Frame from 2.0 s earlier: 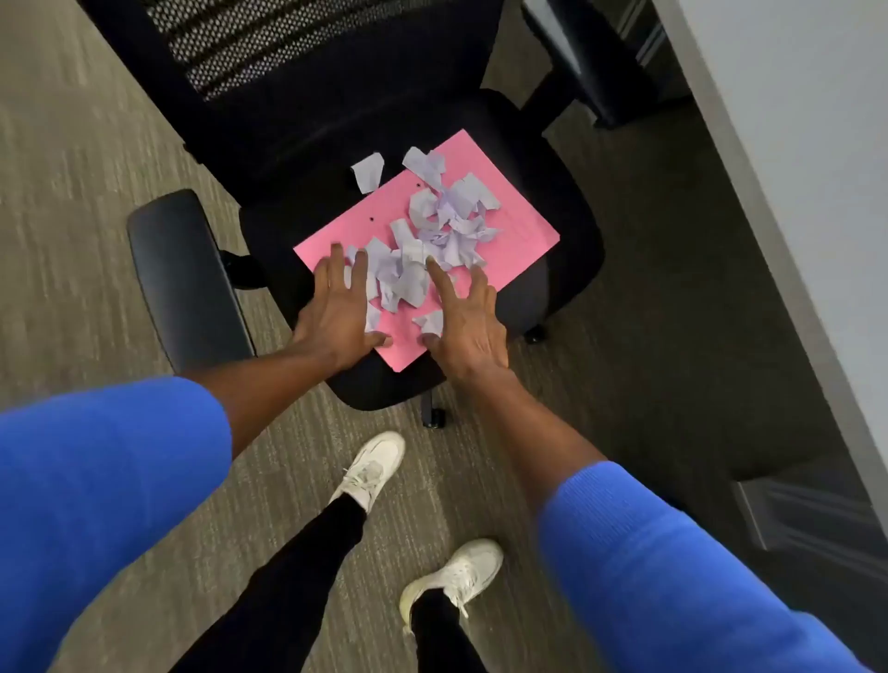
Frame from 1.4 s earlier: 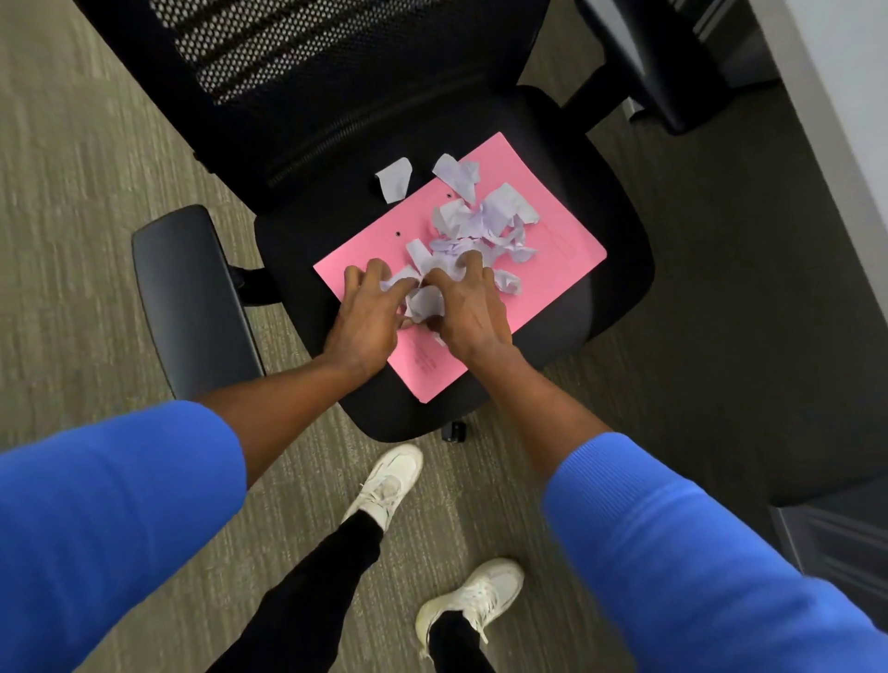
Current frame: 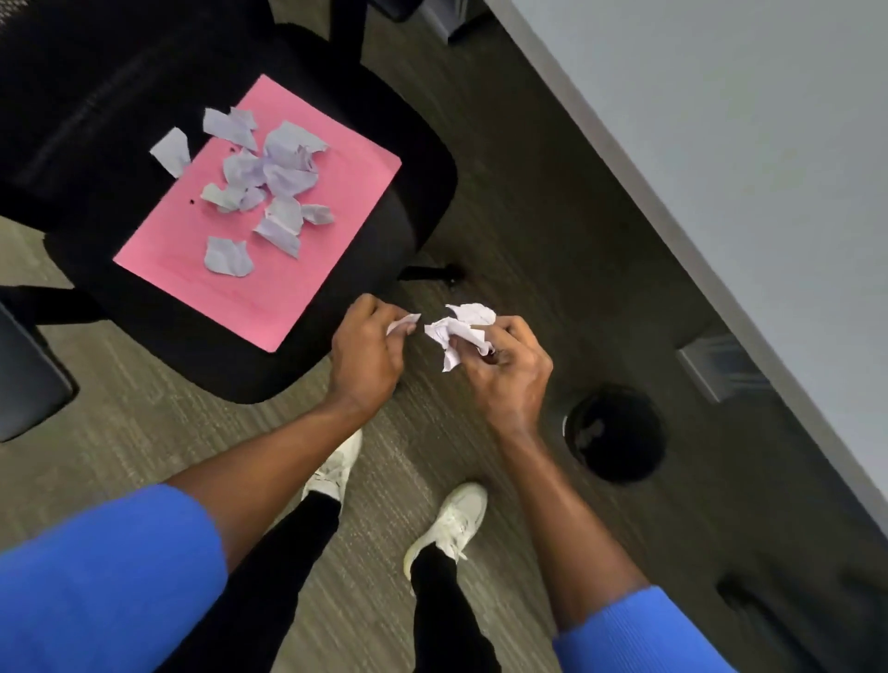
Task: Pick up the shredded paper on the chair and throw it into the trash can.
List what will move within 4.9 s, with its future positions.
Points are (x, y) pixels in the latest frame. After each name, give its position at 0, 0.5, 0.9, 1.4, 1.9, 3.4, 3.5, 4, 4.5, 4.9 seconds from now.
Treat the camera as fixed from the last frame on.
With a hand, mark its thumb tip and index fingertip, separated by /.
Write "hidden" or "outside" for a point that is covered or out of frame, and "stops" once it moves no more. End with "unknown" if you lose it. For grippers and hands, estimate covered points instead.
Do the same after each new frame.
small bunch of white paper scraps: (402, 325) (549, 404) (606, 431) (628, 426) hidden hidden hidden hidden hidden hidden
bunch of white paper scraps: (462, 333) (591, 433) (640, 468) (647, 451) hidden hidden hidden hidden hidden hidden
bunch of white paper scraps: (233, 191) (233, 191) (233, 191) (233, 191) (233, 191) (233, 191) (233, 191) (242, 191) (231, 222) (265, 275)
bunch of white paper scraps: (289, 205) (289, 205) (289, 205) (289, 205) (289, 205) (289, 205) (289, 205) (277, 193) (297, 230) (332, 261)
left hand: (407, 321)/(407, 325) (551, 406)/(539, 404) (606, 430)/(596, 432) (646, 427)/(627, 426) (639, 418)/(620, 437) (268, 269)/(204, 181) (272, 258)/(211, 164) (259, 239)/(252, 202) (226, 246)/(226, 235) (266, 292)/(263, 284)
right hand: (459, 335)/(468, 333) (586, 434)/(588, 441) (631, 472)/(643, 469) (639, 453)/(652, 451) (639, 468)/(647, 456) (274, 260)/(287, 169) (267, 253)/(271, 161) (272, 220)/(277, 194) (303, 243)/(304, 229) (335, 275)/(337, 258)

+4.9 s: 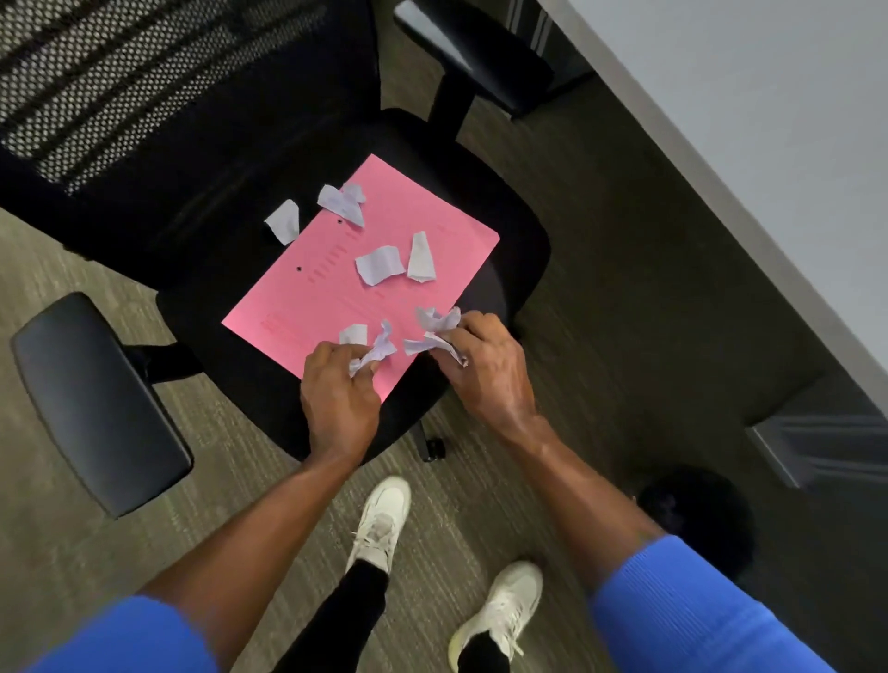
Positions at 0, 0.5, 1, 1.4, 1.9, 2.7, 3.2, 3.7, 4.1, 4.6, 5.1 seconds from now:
bunch of white paper scraps: (369, 346) (549, 422) (698, 522) (732, 547) (728, 538) hidden hidden hidden hidden hidden hidden
bunch of white paper scraps: (437, 334) (606, 446) (729, 560) (742, 575) (744, 555) hidden hidden hidden hidden hidden hidden
torn white paper scraps: (341, 204) (341, 204) (341, 204) (341, 204) (341, 204) (341, 204) (341, 204) (341, 204) (341, 204) (335, 190) (319, 184)
left hand: (370, 363)/(366, 354) (535, 436)/(535, 430) (660, 533)/(657, 526) (715, 550)/(705, 539) (724, 546)/(709, 536) (708, 581)/(705, 555) (607, 477)/(608, 477) (451, 295)/(456, 296) (359, 221)/(262, 197) (355, 202)/(318, 195) (323, 188)/(307, 170)
right hand: (441, 349)/(444, 332) (608, 469)/(608, 447) (727, 571)/(733, 557) (743, 587)/(744, 589) (738, 565)/(745, 560) (727, 560)/(738, 551) (659, 489)/(661, 479) (535, 358)/(557, 333) (400, 306)/(435, 243) (369, 288)/(385, 238) (373, 279)/(385, 262)

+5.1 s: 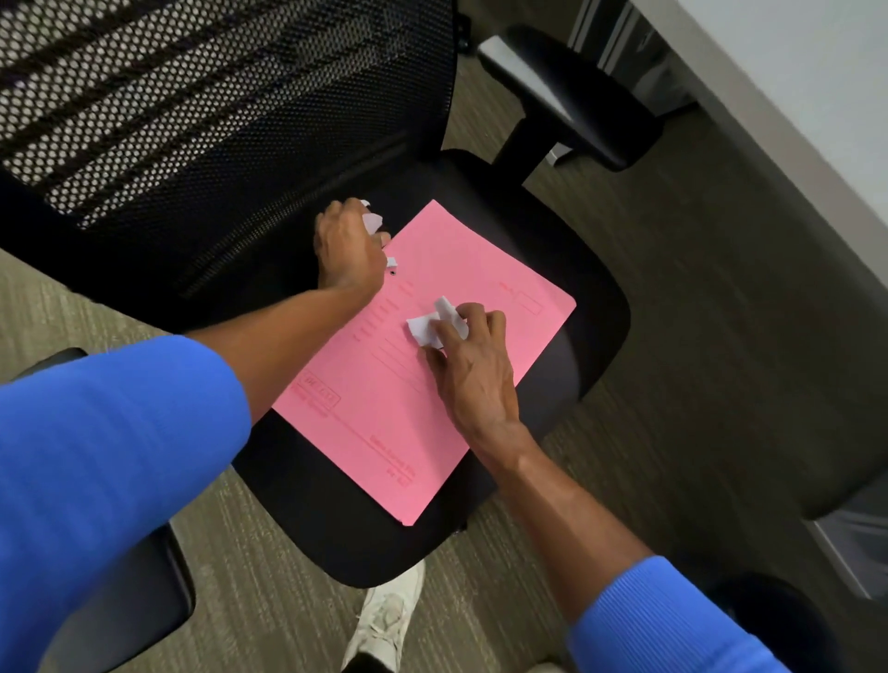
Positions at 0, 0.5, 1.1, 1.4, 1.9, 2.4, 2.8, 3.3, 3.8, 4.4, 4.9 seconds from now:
torn white paper scraps: (373, 228) (378, 224) (373, 237) (434, 310) (627, 500) (745, 622) (781, 651) (798, 648) hidden hidden hidden
two white paper scraps: (437, 323) (434, 324) (424, 355) (495, 405) (685, 570) outside outside hidden hidden hidden hidden
left hand: (377, 233)/(360, 211) (368, 233)/(368, 209) (366, 235)/(366, 234) (439, 305)/(440, 303) (640, 503)/(637, 500) (753, 644)/(740, 632) outside/(772, 652) (828, 665)/(785, 636) (855, 643)/(817, 645) (767, 635)/(742, 640) (651, 510)/(643, 530)
right hand: (429, 344)/(443, 323) (430, 348)/(438, 322) (432, 373)/(432, 358) (506, 429)/(505, 413) (690, 597)/(690, 584) outside outside outside outside (777, 671)/(795, 655) (662, 558)/(681, 530)

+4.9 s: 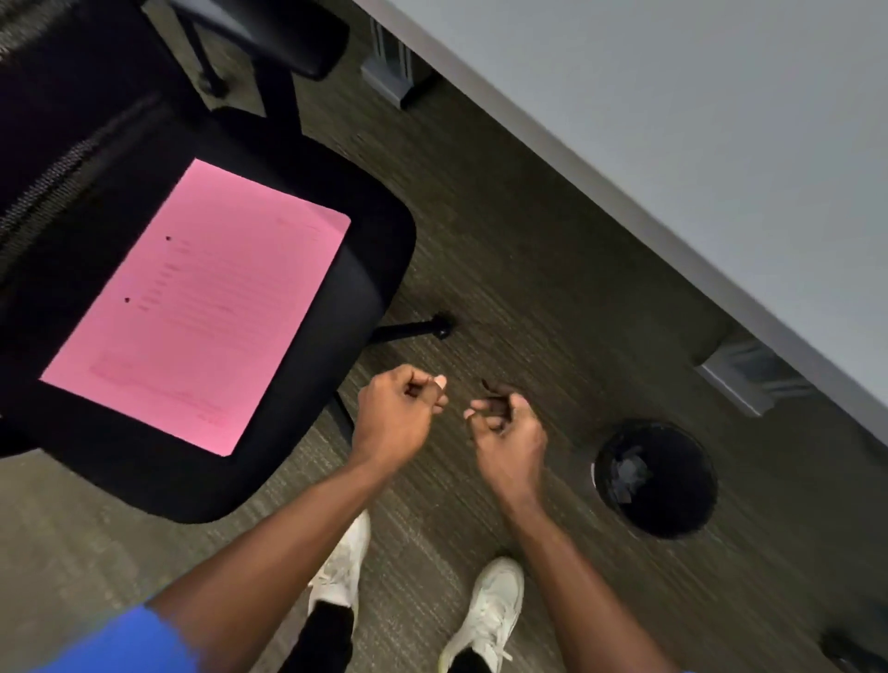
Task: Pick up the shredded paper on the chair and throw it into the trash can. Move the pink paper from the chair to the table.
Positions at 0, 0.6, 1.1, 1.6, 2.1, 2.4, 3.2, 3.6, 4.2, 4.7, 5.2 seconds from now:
pink paper folder: (205, 305) (205, 305) (234, 309) (264, 326) (331, 354) (374, 360) (799, 297) (804, 102) outside outside outside
left hand: (441, 377)/(439, 395) (175, 279)/(172, 293) (132, 306)/(99, 283) (151, 347)/(127, 311) (185, 402)/(165, 349) (196, 423)/(168, 354) (524, 457)/(472, 229) (532, 133)/outside outside outside outside
right hand: (473, 416)/(485, 388) (282, 373)/(305, 351) (259, 358)/(292, 334) (324, 396)/(345, 339) (423, 455)/(449, 373) (519, 495)/(560, 386) outside outside outside outside outside

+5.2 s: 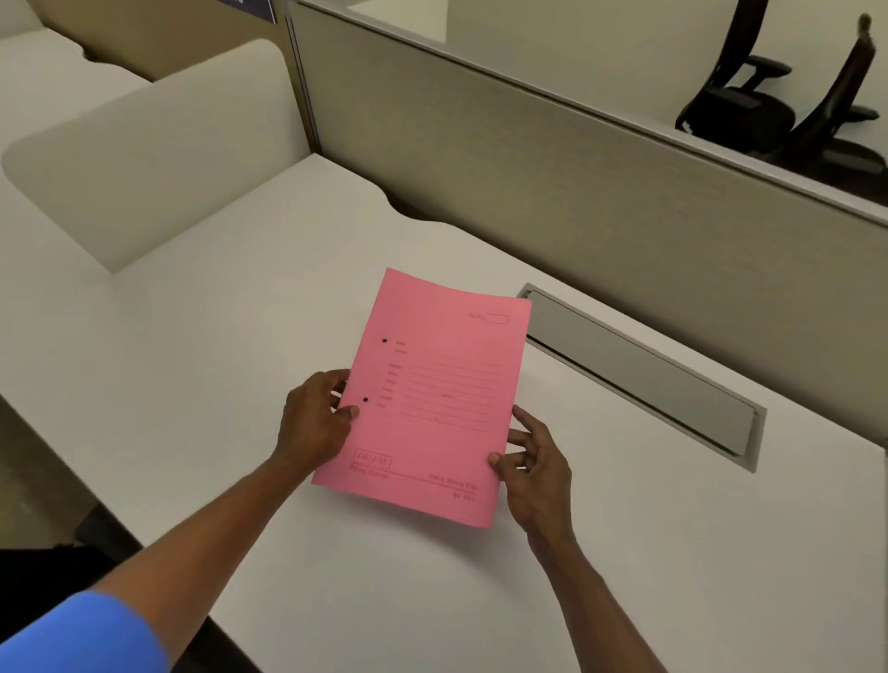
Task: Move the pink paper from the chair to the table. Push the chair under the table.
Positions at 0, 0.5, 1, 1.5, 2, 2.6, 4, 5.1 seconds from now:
pink paper folder: (430, 395) (432, 326) (445, 304) (447, 296) (450, 297) (446, 288) stops
left hand: (349, 408)/(350, 374) (368, 327)/(369, 305) (393, 288)/(389, 270) (410, 284)/(393, 272) (415, 283)/(398, 272) (412, 284)/(394, 283) outside outside
right hand: (494, 458)/(514, 407) (476, 377)/(498, 334) (469, 351)/(492, 325) (464, 338)/(490, 320) (470, 335)/(494, 320) (480, 362)/(496, 346) outside outside

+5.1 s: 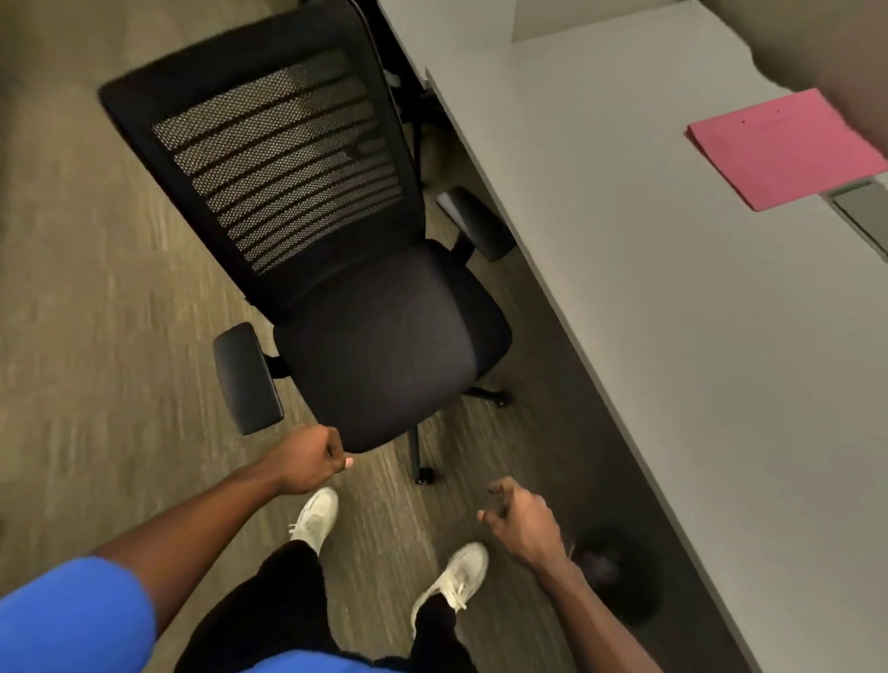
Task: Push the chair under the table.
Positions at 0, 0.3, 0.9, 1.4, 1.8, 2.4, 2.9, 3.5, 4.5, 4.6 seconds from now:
black mesh office chair: (347, 284) (347, 284) (355, 285) (352, 284) (353, 295) (356, 328) (374, 357) (359, 386) (366, 386) (368, 386)
left hand: (351, 461)/(335, 464) (285, 416)/(270, 424) (175, 220)/(159, 221) (165, 166)/(179, 175) (165, 212)/(173, 220) (162, 309)/(167, 313) (177, 393)/(147, 416) (53, 469)/(147, 435) (131, 275)/(195, 230) (143, 274)/(200, 230)
right hand: (480, 511)/(488, 487) (407, 467)/(422, 447) (217, 400)/(275, 373) (223, 416)/(274, 377) (277, 447)/(303, 400) (330, 514)/(344, 463) (389, 542)/(399, 496) (168, 517)/(218, 473) (128, 429)/(162, 444) (141, 430)/(177, 442)

